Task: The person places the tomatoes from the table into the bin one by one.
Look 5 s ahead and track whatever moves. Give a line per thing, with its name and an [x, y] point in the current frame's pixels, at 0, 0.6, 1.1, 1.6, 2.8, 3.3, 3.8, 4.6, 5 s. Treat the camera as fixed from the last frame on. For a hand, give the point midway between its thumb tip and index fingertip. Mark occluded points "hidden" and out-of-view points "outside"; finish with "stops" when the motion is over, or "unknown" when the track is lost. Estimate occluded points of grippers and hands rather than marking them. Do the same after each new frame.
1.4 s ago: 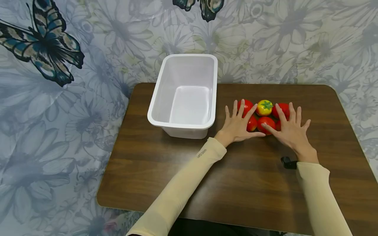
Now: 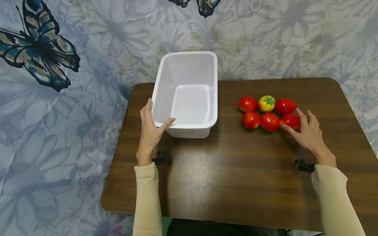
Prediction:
red tomato with yellow top: [289, 122] [289, 121] [288, 120] [289, 121] [212, 75] [185, 71] [185, 75] [185, 76] [187, 121]
right hand: [294, 116] [290, 117] [288, 116] [289, 117] [213, 71] [184, 68] [183, 71] stops

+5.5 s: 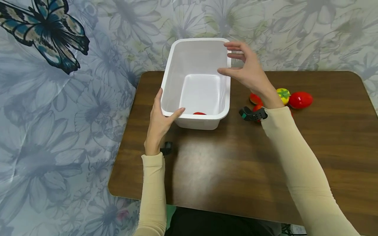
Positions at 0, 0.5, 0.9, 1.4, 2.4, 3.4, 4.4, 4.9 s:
red tomato with yellow top: [282, 114] [282, 114] [282, 114] [282, 114] [288, 107] [227, 56] [198, 56] [197, 57]
right hand: [223, 56] [279, 84] [284, 107] [282, 110] [287, 103] [227, 52] [198, 52] [198, 54]

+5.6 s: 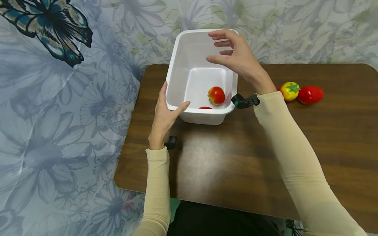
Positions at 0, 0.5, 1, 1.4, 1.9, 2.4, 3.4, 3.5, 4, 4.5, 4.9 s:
red tomato with yellow top: [270, 109] [270, 109] [270, 109] [270, 109] [272, 108] [272, 108] [267, 89] [265, 82] [230, 56] [215, 54] [214, 57]
right hand: [209, 45] [233, 45] [263, 75] [271, 96] [269, 103] [268, 103] [263, 81] [259, 73] [224, 49] [208, 47] [207, 51]

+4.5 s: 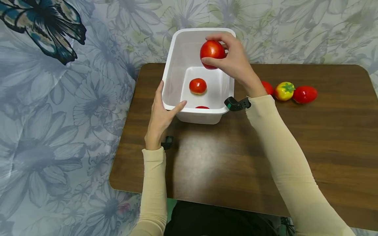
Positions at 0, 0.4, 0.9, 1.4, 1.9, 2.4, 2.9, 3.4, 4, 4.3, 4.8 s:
red tomato with yellow top: [213, 54] [211, 57] [212, 58] [202, 97] stops
oval red tomato with yellow top: [305, 94] [305, 94] [305, 94] [305, 94] [305, 94] [305, 94] [308, 95] [307, 94] [315, 92] [300, 66] [238, 44]
right hand: [205, 47] [204, 50] [206, 52] [210, 53] [260, 52] [312, 78] [310, 88] [307, 89] [316, 83] [300, 59] [235, 38]

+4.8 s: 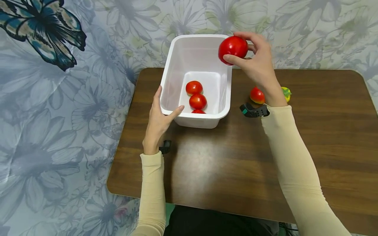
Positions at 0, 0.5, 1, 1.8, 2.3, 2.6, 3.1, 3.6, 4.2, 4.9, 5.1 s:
oval red tomato with yellow top: [233, 50] [213, 51] [211, 53] [211, 88] stops
yellow-red tomato with green stem: [286, 94] [286, 94] [286, 94] [286, 94] [286, 94] [286, 94] [286, 94] [282, 94] [283, 95] [284, 92] [279, 78]
right hand: [230, 44] [208, 45] [207, 49] [210, 51] [225, 49] [260, 52] [287, 77] [282, 90] [283, 92] [284, 88] [278, 73]

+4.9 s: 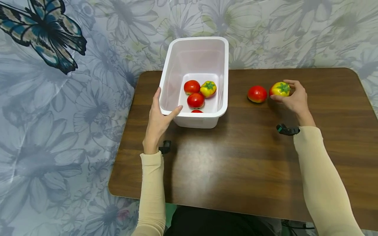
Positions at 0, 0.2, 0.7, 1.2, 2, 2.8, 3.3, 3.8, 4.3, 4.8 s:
yellow-red tomato with green stem: [280, 90] [274, 77] [227, 50] [205, 51] [204, 58] [209, 105] stops
red tomato with yellow top: [257, 94] [257, 94] [257, 94] [257, 94] [257, 94] [257, 94] [257, 94] [258, 92] [258, 92] [252, 73]
right hand: [280, 86] [274, 71] [226, 47] [203, 48] [202, 55] [226, 50] [254, 74] [256, 89] [256, 87] [250, 68]

